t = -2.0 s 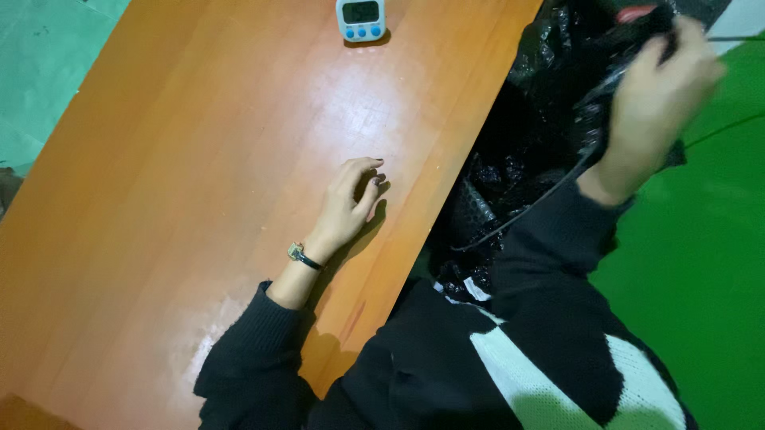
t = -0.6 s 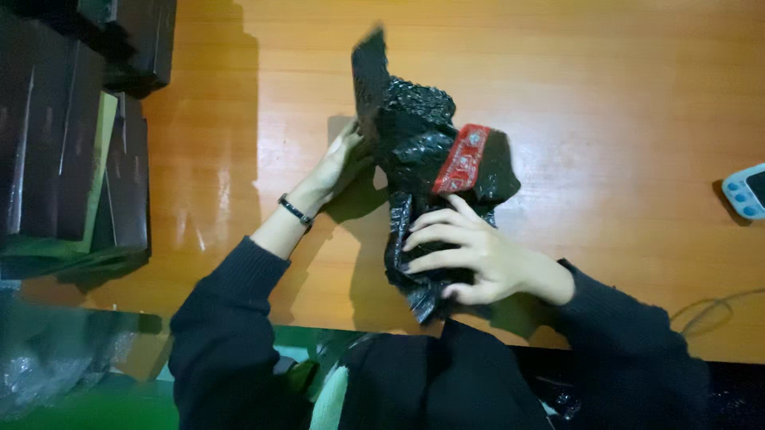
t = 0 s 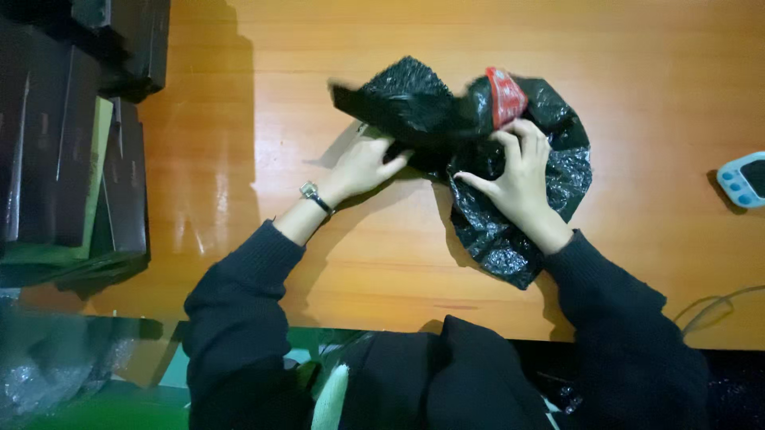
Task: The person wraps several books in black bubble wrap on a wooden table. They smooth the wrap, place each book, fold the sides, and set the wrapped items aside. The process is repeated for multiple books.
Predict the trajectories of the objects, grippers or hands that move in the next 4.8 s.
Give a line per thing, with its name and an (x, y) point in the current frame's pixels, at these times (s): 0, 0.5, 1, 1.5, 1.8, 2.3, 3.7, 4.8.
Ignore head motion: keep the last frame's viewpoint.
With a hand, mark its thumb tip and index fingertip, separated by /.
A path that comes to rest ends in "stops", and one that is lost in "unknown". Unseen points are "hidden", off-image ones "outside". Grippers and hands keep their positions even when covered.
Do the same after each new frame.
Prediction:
black bubble wrap sheet with red sticker: (478, 149) (469, 155) (414, 180) (420, 187) (408, 171) (418, 187) (418, 187) (406, 179)
left hand: (406, 153)/(401, 137) (341, 209)/(338, 152) (412, 180)/(421, 156) (414, 148)/(416, 115) (388, 126)/(383, 89) (404, 140)/(402, 96) (413, 175)/(425, 136) (345, 191)/(343, 150)
right hand: (463, 173)/(497, 133) (489, 169)/(523, 116) (426, 223)/(413, 165) (501, 145)/(513, 116) (530, 131)/(551, 97) (409, 125)/(413, 88) (439, 132)/(448, 94) (507, 117)/(526, 89)

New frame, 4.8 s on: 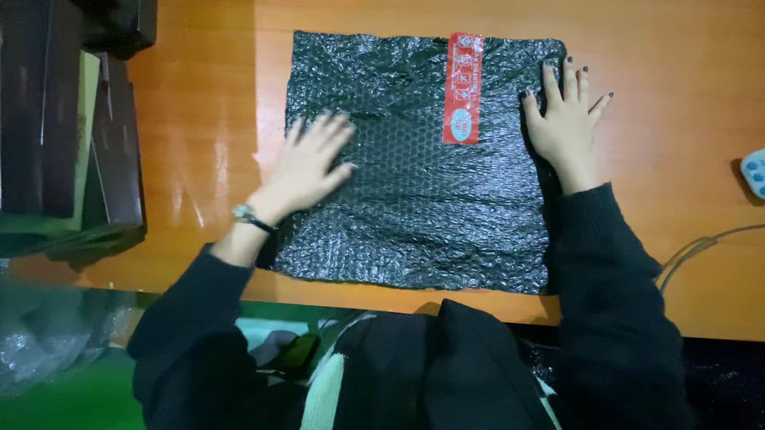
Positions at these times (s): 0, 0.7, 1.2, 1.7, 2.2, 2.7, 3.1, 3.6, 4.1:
black bubble wrap sheet with red sticker: (418, 161) (426, 171) (427, 169) (433, 170) (438, 160) (436, 160) (437, 163) (437, 165) (416, 174)
left hand: (354, 172)/(354, 128) (386, 160)/(385, 114) (395, 115)/(385, 54) (381, 118)/(388, 80) (435, 176)/(446, 127) (339, 179)/(328, 131) (454, 157)/(455, 102) (397, 134)/(398, 98) (333, 149)/(326, 108)
right hand: (527, 98)/(549, 67) (466, 181)/(473, 139) (470, 116)/(483, 73) (476, 108)/(467, 84) (506, 94)/(512, 64) (506, 97)/(513, 67) (493, 99)/(511, 66) (488, 105)/(508, 67) (477, 115)/(489, 79)

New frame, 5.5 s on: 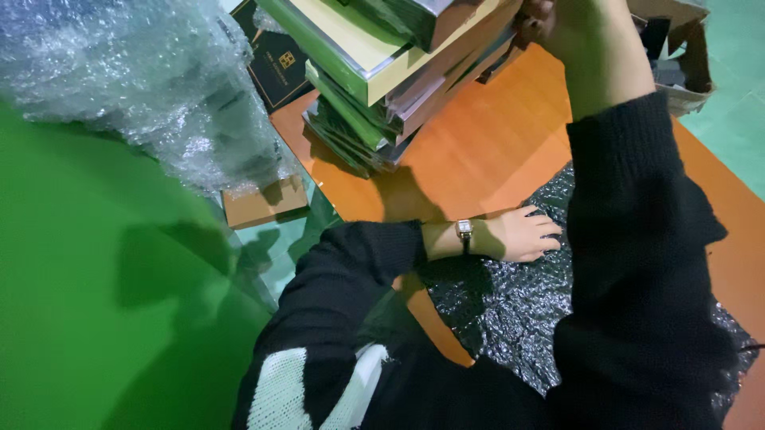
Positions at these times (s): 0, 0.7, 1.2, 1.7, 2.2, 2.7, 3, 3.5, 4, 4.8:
black bubble wrap sheet with red sticker: (526, 293) (526, 293) (526, 293) (526, 293) (526, 293) (526, 293) (526, 293) (609, 324) (608, 329) (586, 297)
dark green shrink-wrapped book: (424, 14) (455, 27) (495, 44) (664, 286) (627, 343) (653, 347) (707, 356) stops
left hand: (539, 257)/(556, 247) (532, 255)/(549, 245) (532, 259)/(550, 249) (531, 258)/(555, 245) (550, 254)/(572, 244) (512, 348)/(575, 332) (509, 345)/(574, 330) (514, 344)/(573, 326) stops

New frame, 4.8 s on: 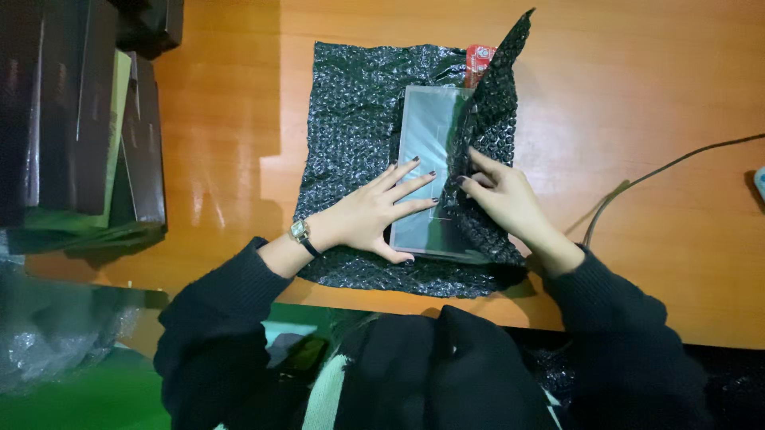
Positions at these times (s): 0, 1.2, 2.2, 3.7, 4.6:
black bubble wrap sheet with red sticker: (412, 170) (418, 164) (414, 176) (410, 177) (399, 180)
left hand: (409, 260)/(432, 201) (480, 137)/(507, 118) (470, 102)/(491, 84) (469, 100)/(487, 88) (329, 137)/(335, 110)
right hand: (466, 184)/(464, 152) (430, 233)/(424, 191) (447, 182)/(440, 147) (407, 297)/(401, 241) (421, 206)/(421, 151)

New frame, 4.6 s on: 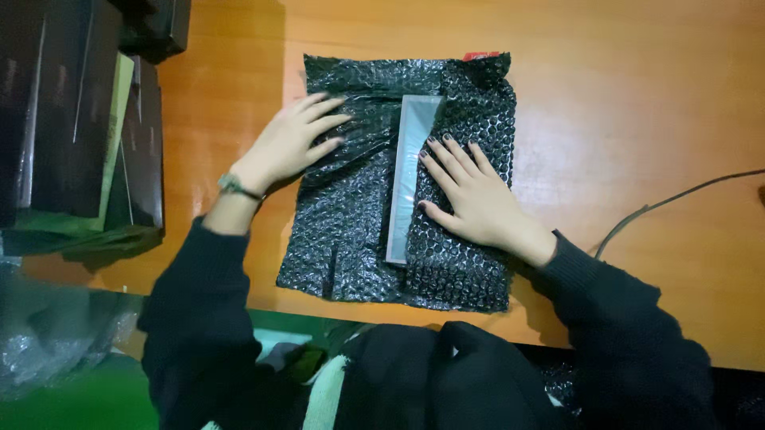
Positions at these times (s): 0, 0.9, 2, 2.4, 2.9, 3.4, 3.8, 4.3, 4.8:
black bubble wrap sheet with red sticker: (404, 182) (405, 182) (451, 193) (450, 190) (447, 181) stops
left hand: (337, 140)/(344, 115) (327, 134)/(337, 142) (459, 141)/(456, 156) (459, 167)/(453, 163) (452, 188)/(470, 169) (452, 131)/(481, 118) (454, 132)/(481, 114) stops
right hand: (426, 207)/(426, 154) (424, 211)/(423, 157) (477, 178)/(479, 141) (488, 176)/(488, 161) (421, 309)/(402, 244) (433, 325)/(414, 297) (419, 220)/(413, 172) (467, 302)/(455, 262) (519, 216)/(462, 188)

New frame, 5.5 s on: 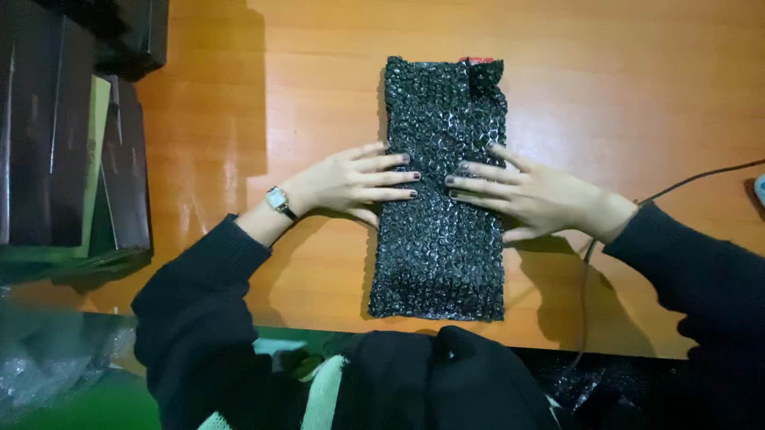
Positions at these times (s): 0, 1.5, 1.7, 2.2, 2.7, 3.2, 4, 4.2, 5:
black bubble wrap sheet with red sticker: (441, 189) (546, 79) (543, 75) (541, 82) (542, 93) (658, 53) (726, 53) (734, 57) (734, 57)
left hand: (378, 233)/(415, 193) (484, 196)/(516, 110) (488, 181)/(520, 114) (489, 190)/(515, 97) (483, 194)/(477, 101) (596, 138)/(586, 45) (659, 113)/(652, 24) (617, 107)/(636, 63) (621, 376)/(673, 368)
right hand: (497, 248)/(450, 194) (613, 58)/(576, 57) (610, 54)/(574, 53) (626, 74)/(617, 77) (552, 165)/(587, 121) (637, 126)/(693, 92) (577, 149)/(634, 109) (585, 152)/(631, 116) outside

